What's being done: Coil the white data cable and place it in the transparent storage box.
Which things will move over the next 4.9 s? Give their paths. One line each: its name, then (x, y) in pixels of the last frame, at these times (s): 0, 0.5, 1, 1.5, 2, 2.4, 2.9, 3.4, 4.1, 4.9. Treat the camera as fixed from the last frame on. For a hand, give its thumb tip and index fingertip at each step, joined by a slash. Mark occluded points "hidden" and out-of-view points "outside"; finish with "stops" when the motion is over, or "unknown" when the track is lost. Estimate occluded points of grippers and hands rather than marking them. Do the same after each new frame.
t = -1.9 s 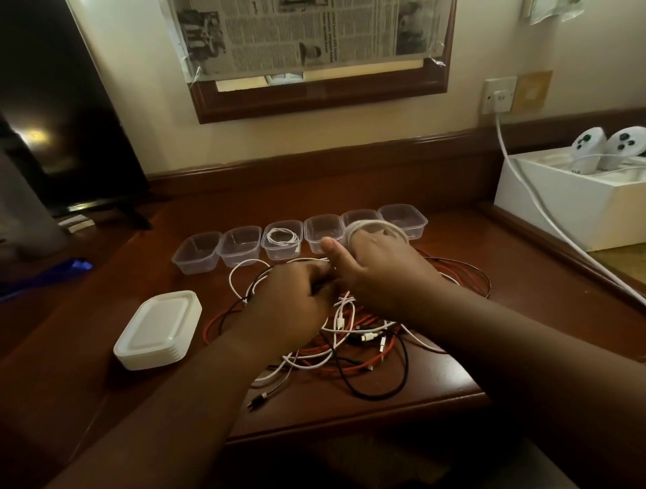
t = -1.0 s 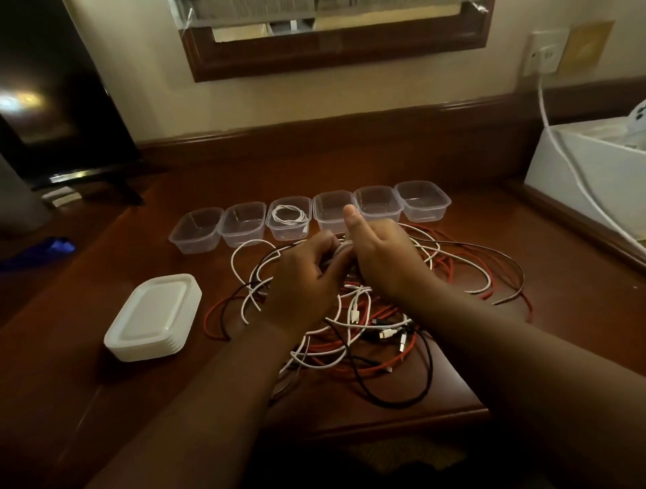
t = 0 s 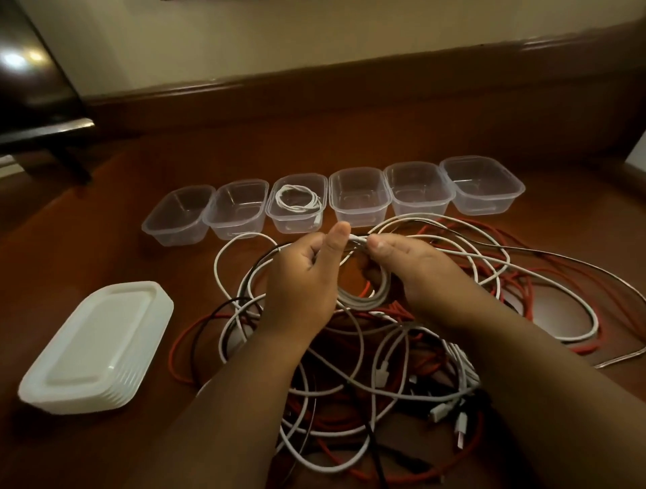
white data cable: (361, 272) (375, 265) (375, 265) (368, 267) (385, 252) (379, 249) (359, 256) (372, 252) (375, 251) (360, 186)
left hand: (345, 220)/(337, 266) (348, 241)/(357, 239) (351, 246)/(375, 250) (372, 267)/(386, 264) (353, 247)/(354, 239) (347, 246)/(371, 237) (352, 254)/(348, 227) (349, 253)/(342, 252) (358, 253)/(351, 236) (347, 175)/(343, 173)
right hand: (364, 236)/(357, 271) (382, 233)/(378, 258) (385, 232)/(376, 252) (374, 240)/(376, 258) (394, 222)/(390, 244) (402, 218)/(384, 244) (379, 232)/(377, 259) (394, 225)/(395, 254) (391, 224)/(387, 248) (381, 270)/(389, 245)

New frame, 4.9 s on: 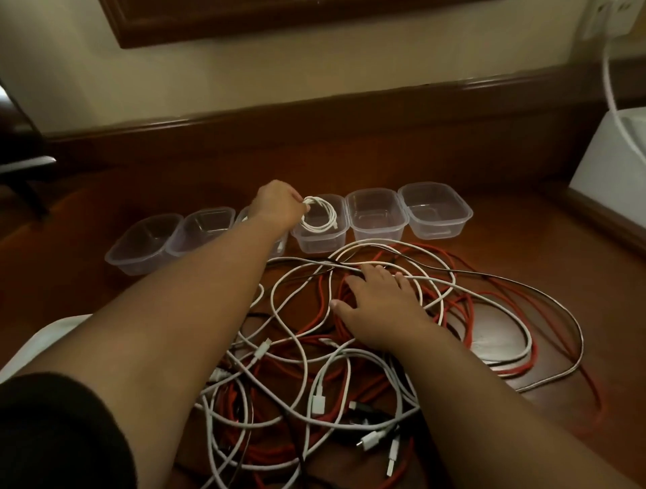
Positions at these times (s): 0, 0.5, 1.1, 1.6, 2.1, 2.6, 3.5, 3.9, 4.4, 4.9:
thick cream-white data cable: hidden hidden hidden (304, 311) (316, 238) (304, 223) (351, 153) (281, 234) (415, 182) (422, 168)
left hand: (307, 204)/(303, 201) (321, 198)/(317, 201) (284, 368)/(312, 344) (292, 300)/(297, 288) (296, 342)/(299, 341) (232, 244)/(245, 249) (298, 356)/(290, 342) (302, 288)/(283, 250) (304, 243)/(312, 273) (324, 258)/(342, 254)
right hand: (332, 297)/(344, 271) (330, 297)/(342, 271) (332, 295)/(344, 282) (281, 343)/(296, 331) (315, 161)/(281, 208) (268, 256)/(263, 261) (341, 132)/(308, 174) (293, 188)/(308, 257) (421, 181)/(395, 241) (390, 176)/(372, 223)

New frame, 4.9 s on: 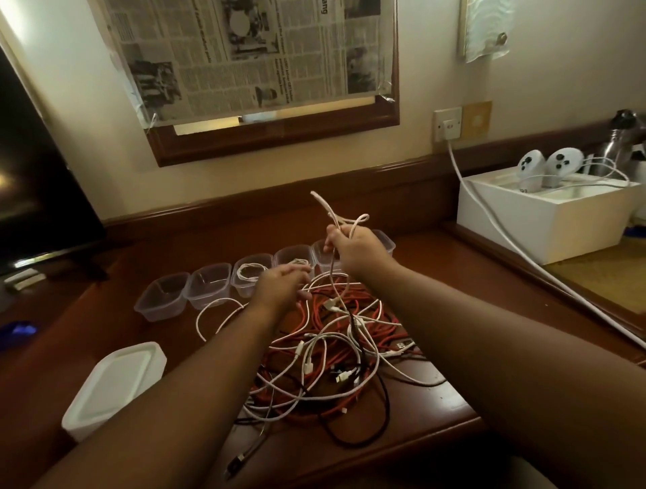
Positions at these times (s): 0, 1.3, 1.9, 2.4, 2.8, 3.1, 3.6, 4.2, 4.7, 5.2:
thick cream-white data cable: (341, 223) (317, 227) (301, 198) (343, 174) (347, 196) (324, 280) (273, 428) (271, 372) (309, 343) (305, 356)
left hand: (303, 273)/(312, 271) (272, 204)/(277, 230) (258, 176)/(278, 195) (295, 262)/(307, 274) (301, 289)/(307, 308) (282, 280)/(280, 294) (232, 274)/(218, 301) (269, 318)/(292, 331) (292, 368)/(306, 359) (289, 378)/(300, 383)
right hand: (329, 227)/(324, 249) (309, 236)/(310, 251) (275, 233)/(287, 236) (322, 168)/(311, 179) (335, 177)/(329, 194) (325, 277)/(328, 293) (290, 360)/(324, 379) (240, 381)/(230, 393) (290, 270)/(287, 291) (301, 291)/(295, 330)

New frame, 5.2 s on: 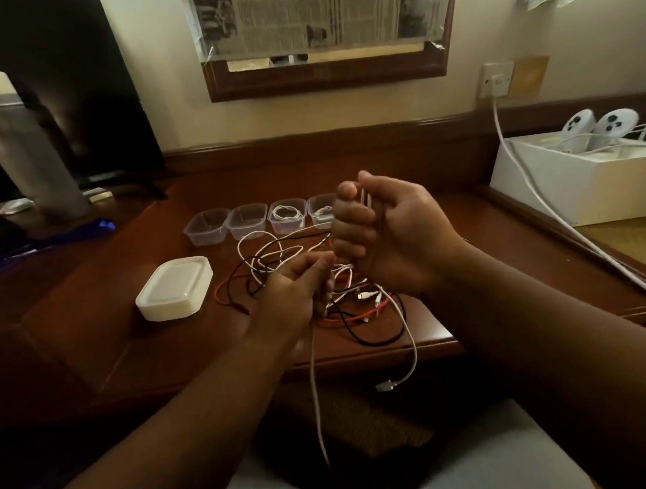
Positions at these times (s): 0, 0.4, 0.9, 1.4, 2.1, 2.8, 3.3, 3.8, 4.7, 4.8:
thick cream-white data cable: (351, 234) (352, 268) (365, 235) (357, 257) (357, 231) (383, 204) (342, 279) (330, 253) (340, 207) (340, 211)
left hand: (334, 256)/(342, 260) (330, 258)/(330, 264) (350, 270)/(352, 277) (352, 273)/(358, 282) (333, 260)/(342, 267) (346, 271)/(361, 279) (359, 289)/(344, 262) (352, 235)/(318, 259) (331, 186)/(342, 188) (329, 191)/(340, 193)
right hand: (353, 180)/(350, 198) (333, 240)/(353, 290) (332, 253)/(328, 250) (363, 193)/(346, 235) (397, 171)/(350, 222) (411, 160)/(365, 210) (333, 216)/(353, 309) (334, 194)/(334, 257) (343, 179)/(334, 195) (345, 185)/(336, 203)

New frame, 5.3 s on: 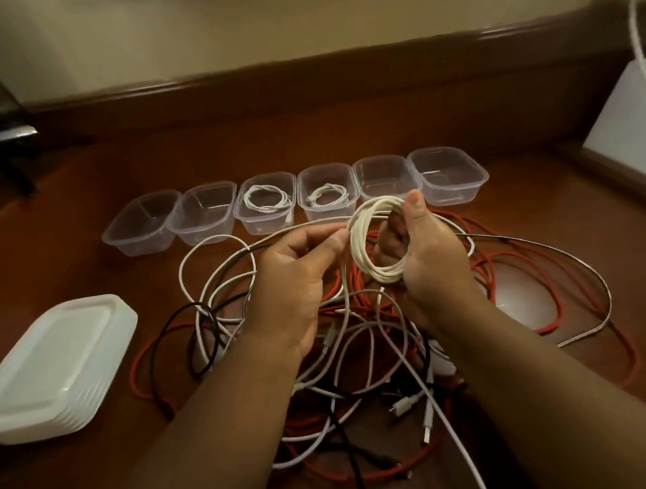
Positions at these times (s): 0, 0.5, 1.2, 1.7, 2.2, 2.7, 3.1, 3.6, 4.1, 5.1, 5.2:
thick cream-white data cable: (380, 238) (370, 241) (377, 240) (404, 218) (367, 226) (358, 226) (343, 240) (370, 223) (355, 217) (347, 224) (345, 229)
left hand: (345, 237)/(354, 229) (363, 254)/(368, 230) (351, 265)/(356, 223) (359, 251)/(373, 248) (347, 241)/(362, 226) (351, 246)/(355, 220) (353, 265)/(346, 224) (349, 255)/(345, 223) (364, 252)/(357, 254) (339, 243)/(338, 235) (343, 249)/(334, 232)
right hand: (406, 192)/(384, 228) (394, 201)/(377, 235) (392, 199)/(392, 227) (426, 192)/(411, 218) (386, 212)/(366, 242) (379, 212)/(359, 236) (362, 225)/(354, 250) (391, 211)/(377, 221) (373, 223)/(362, 230) (361, 240)/(342, 246) (359, 242)/(339, 251)

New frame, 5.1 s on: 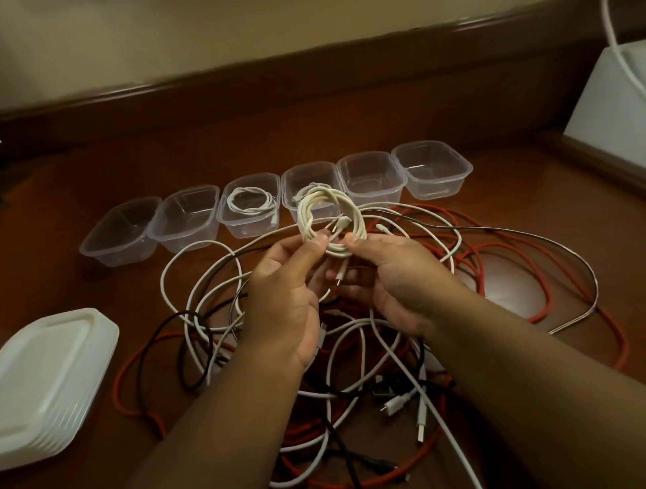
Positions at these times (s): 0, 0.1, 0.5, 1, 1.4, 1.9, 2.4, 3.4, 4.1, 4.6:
thick cream-white data cable: (330, 222) (328, 227) (322, 238) (336, 245) (334, 236) (353, 267) (346, 253) (309, 193) (304, 199) (304, 213)
left hand: (323, 242)/(321, 234) (327, 247)/(317, 231) (328, 261)/(317, 226) (346, 269)/(331, 223) (340, 253)/(313, 209) (378, 290)/(352, 211) (375, 270)/(342, 221) (306, 230)/(300, 201) (307, 225)/(298, 197) (386, 343)/(391, 323)
right hand: (346, 237)/(326, 244) (343, 239)/(324, 250) (343, 239)/(319, 249) (348, 245)/(306, 254) (348, 209)/(307, 243) (355, 241)/(341, 267) (354, 229)/(348, 229) (309, 180)/(313, 170) (302, 180)/(313, 179) (418, 419)/(479, 434)

